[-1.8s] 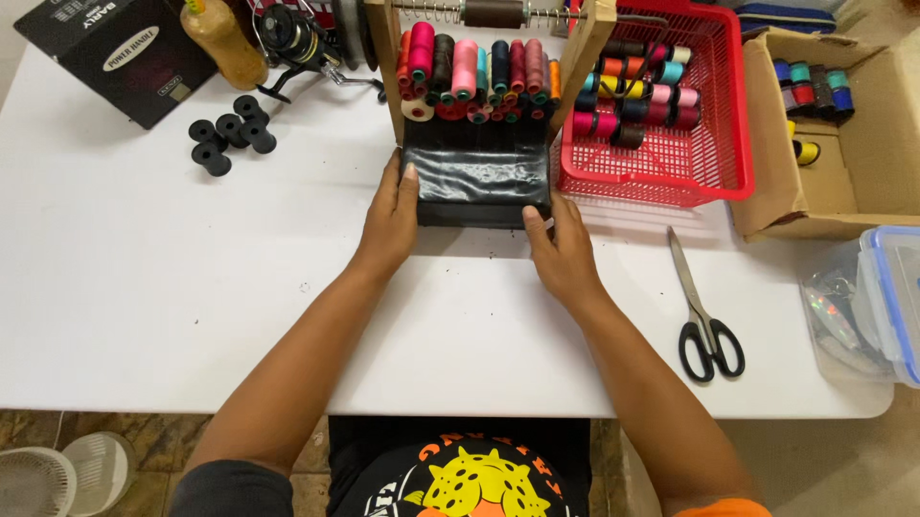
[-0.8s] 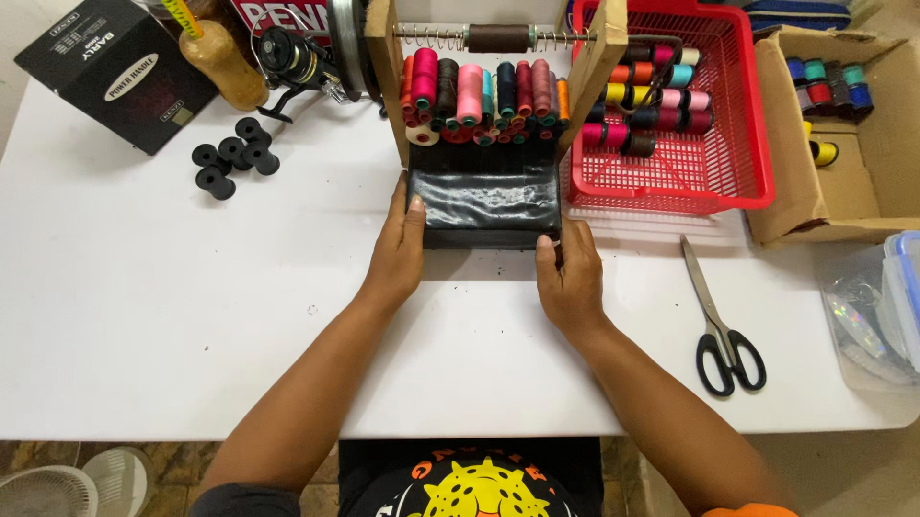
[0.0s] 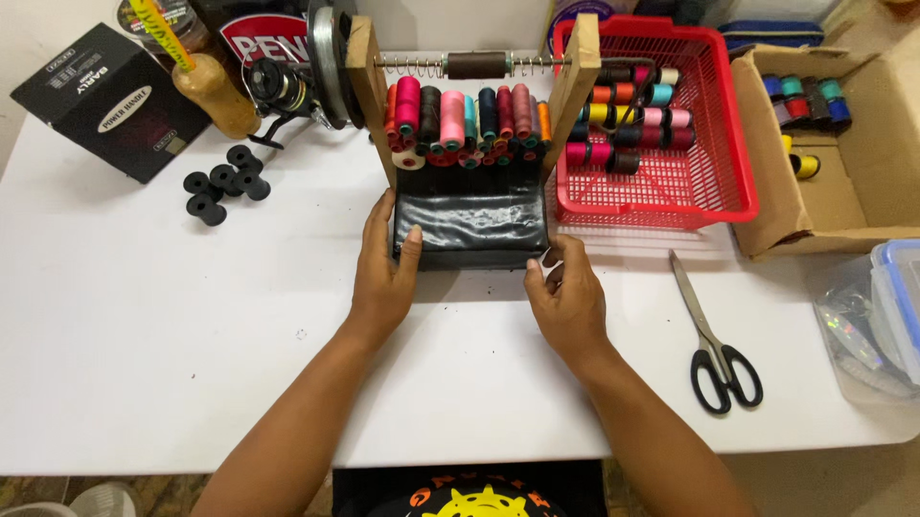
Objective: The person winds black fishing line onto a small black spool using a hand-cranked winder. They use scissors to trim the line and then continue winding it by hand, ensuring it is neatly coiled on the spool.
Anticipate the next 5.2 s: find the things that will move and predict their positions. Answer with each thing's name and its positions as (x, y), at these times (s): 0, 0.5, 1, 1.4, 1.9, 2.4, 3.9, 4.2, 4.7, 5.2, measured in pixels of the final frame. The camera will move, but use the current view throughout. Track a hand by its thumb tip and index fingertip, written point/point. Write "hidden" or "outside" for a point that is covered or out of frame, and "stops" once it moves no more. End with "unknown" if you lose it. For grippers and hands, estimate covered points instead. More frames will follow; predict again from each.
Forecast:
small black spool: (253, 185) (253, 185) (253, 185) (253, 185) (250, 182) (315, 174) (471, 230) (462, 250) (460, 251) (459, 257)
left hand: (413, 230)/(391, 191) (414, 230)/(392, 192) (410, 229)/(390, 189) (268, 188)/(250, 167) (257, 197)/(245, 179) (331, 189)/(325, 195) (471, 250)/(463, 214) (468, 264)/(475, 249) (461, 258)/(473, 258) (458, 254)/(464, 275)
right hand: (534, 266)/(550, 243) (530, 265)/(546, 241) (532, 263)/(544, 242) (531, 265)/(546, 241) (529, 266)/(542, 242) (534, 265)/(557, 218) (503, 250)/(495, 219) (488, 260)/(481, 244) (479, 261)/(473, 251) (470, 271)/(469, 260)

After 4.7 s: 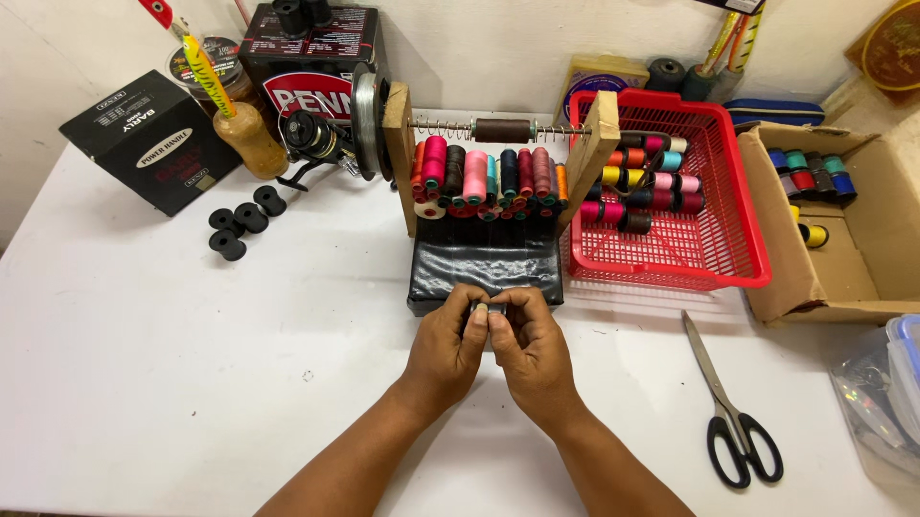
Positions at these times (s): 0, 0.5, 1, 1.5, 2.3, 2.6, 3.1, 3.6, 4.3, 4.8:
small black spool: (490, 309) (490, 314) (489, 314) (493, 312) (559, 267) (558, 267) (549, 271) (559, 266) (546, 289) (517, 295)
left hand: (479, 310)/(491, 309) (477, 305)/(480, 326) (481, 306)/(475, 329) (465, 300)/(487, 321) (457, 274)/(456, 263) (487, 295)/(479, 285) (485, 293)/(481, 293) (485, 285)/(484, 283) (528, 307)/(529, 259) (512, 314)/(505, 267)
right hand: (498, 314)/(490, 303) (488, 323)/(487, 312) (487, 325)/(486, 315) (519, 303)/(493, 290) (561, 281)/(575, 265) (553, 280)/(571, 254) (535, 284)/(554, 254) (553, 284)/(563, 242) (541, 297)/(545, 267) (534, 309)/(535, 281)

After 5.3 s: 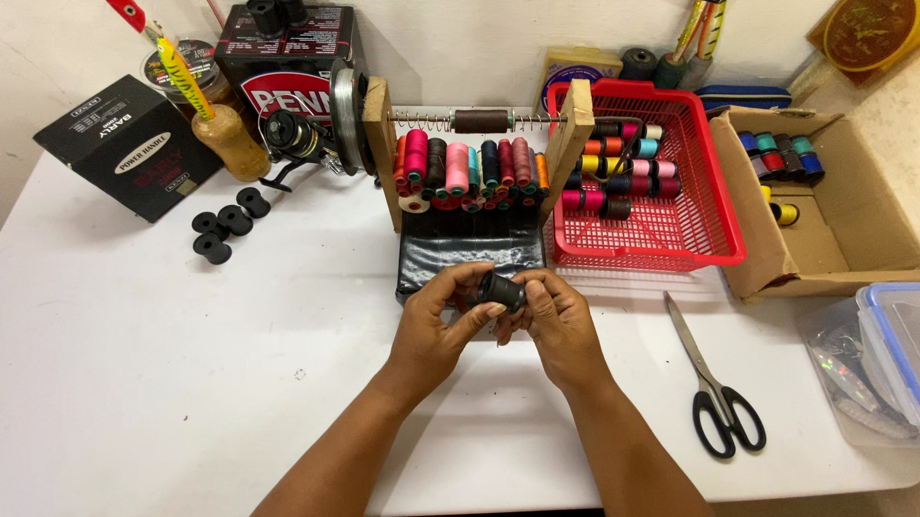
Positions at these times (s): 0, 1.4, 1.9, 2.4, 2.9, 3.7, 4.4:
small black spool: (502, 292) (498, 288) (499, 289) (495, 290) (488, 290) (473, 307) (468, 307)
black-handled scissors: (710, 383) (710, 383) (710, 383) (710, 383) (710, 383) (711, 383) (686, 370)
left hand: (499, 305)/(493, 264) (493, 302)/(476, 276) (490, 297)/(483, 279) (486, 295)/(480, 274) (497, 304)/(500, 271) (458, 297)/(501, 280) (455, 290)/(479, 295)
right hand: (534, 285)/(508, 286) (506, 314)/(509, 279) (499, 317)/(509, 283) (493, 318)/(505, 285) (495, 321)/(504, 288) (708, 409)/(723, 389) (668, 410)/(684, 371)

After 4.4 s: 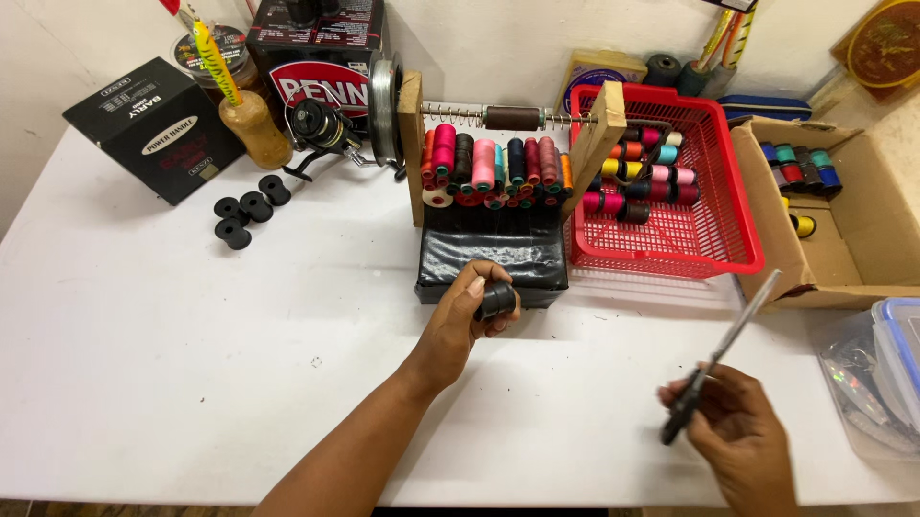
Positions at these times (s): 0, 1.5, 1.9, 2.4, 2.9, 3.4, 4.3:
black-handled scissors: (704, 373) (536, 329) (537, 330) (539, 333) (539, 334) (538, 334) (607, 343)
left hand: (483, 283)/(504, 289) (480, 298)/(510, 287) (483, 301)/(513, 288) (483, 307)/(514, 292) (483, 304)/(510, 292) (483, 302)/(509, 293) (477, 281)/(512, 286)
right hand: (683, 413)/(701, 375) (527, 370)/(552, 319) (523, 371)/(553, 318) (529, 370)/(553, 320) (530, 369)/(550, 323) (529, 367)/(549, 328) (572, 375)/(599, 335)

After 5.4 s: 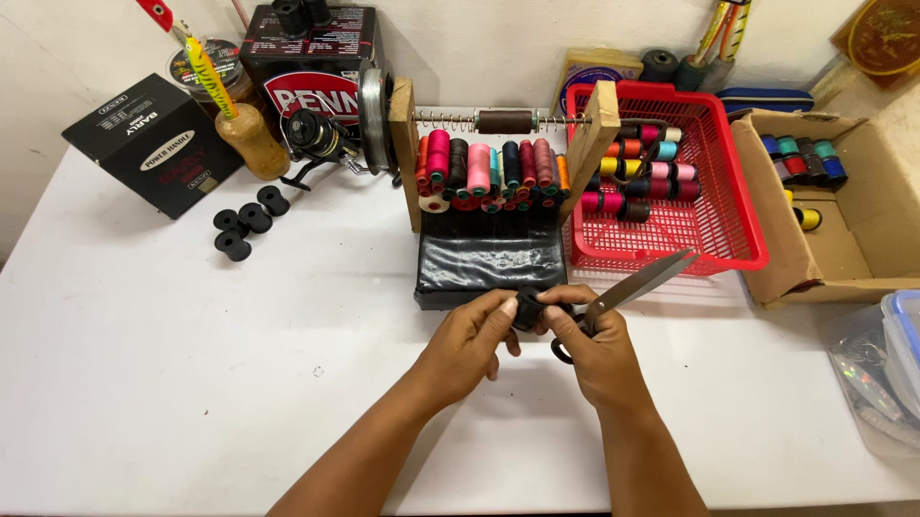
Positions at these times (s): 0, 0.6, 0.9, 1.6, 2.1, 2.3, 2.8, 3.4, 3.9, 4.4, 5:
small black spool: (528, 309) (527, 308) (527, 311) (505, 289) (490, 288) (489, 289) (488, 288) (487, 289) (487, 291) (475, 281) (431, 254)
black-handled scissors: (594, 310) (591, 312) (595, 310) (569, 284) (536, 301) (535, 300) (535, 303) (537, 306) (537, 309) (635, 324) (698, 355)
left hand: (511, 300)/(540, 305) (540, 333)/(515, 299) (545, 334)/(530, 281) (519, 309)/(513, 261) (504, 302)/(495, 256) (504, 302)/(498, 256) (500, 302)/(496, 257) (500, 304)/(498, 266) (498, 302)/(500, 264) (496, 294)/(485, 248) (446, 263)/(443, 227)
right hand: (549, 308)/(539, 297) (551, 310)/(544, 293) (540, 306)/(531, 299) (569, 329)/(572, 275) (514, 349)/(548, 294) (519, 342)/(551, 291) (532, 336)/(553, 293) (539, 337)/(550, 295) (538, 339)/(547, 300) (629, 371)/(647, 317) (716, 393)/(710, 343)

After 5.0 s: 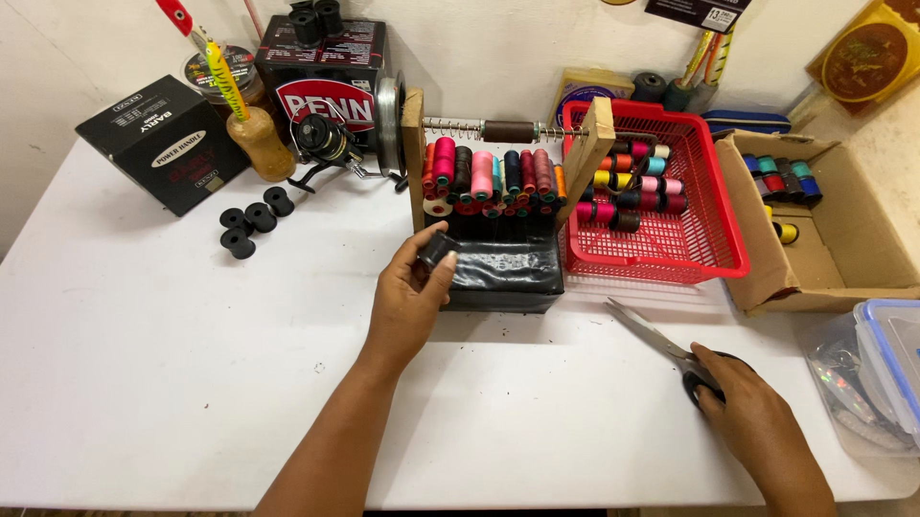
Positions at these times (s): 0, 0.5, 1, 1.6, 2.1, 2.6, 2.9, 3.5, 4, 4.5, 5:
small black spool: (437, 251) (466, 283) (485, 294) (508, 297) (508, 299) (509, 301) (504, 303) (564, 265) (562, 263) (560, 265) (553, 269)
black-handled scissors: (684, 358) (669, 346) (681, 349) stops
left hand: (451, 259)/(448, 227) (492, 294)/(465, 274) (500, 311)/(485, 279) (506, 315)/(507, 275) (505, 319)/(506, 280) (511, 322)/(508, 284) (507, 329)/(502, 296) (478, 280)/(478, 262) (488, 273)/(472, 260) (478, 270)/(477, 275) (477, 262)/(469, 253)
right hand: (702, 394)/(695, 347) (660, 355)/(665, 318) (492, 313)/(486, 268) (509, 312)/(506, 283) (506, 313)/(501, 285) (506, 314)/(501, 288) (506, 316)/(499, 290) (564, 277)/(567, 255) (560, 274)/(566, 245) (555, 278)/(557, 252) (550, 280)/(548, 257)

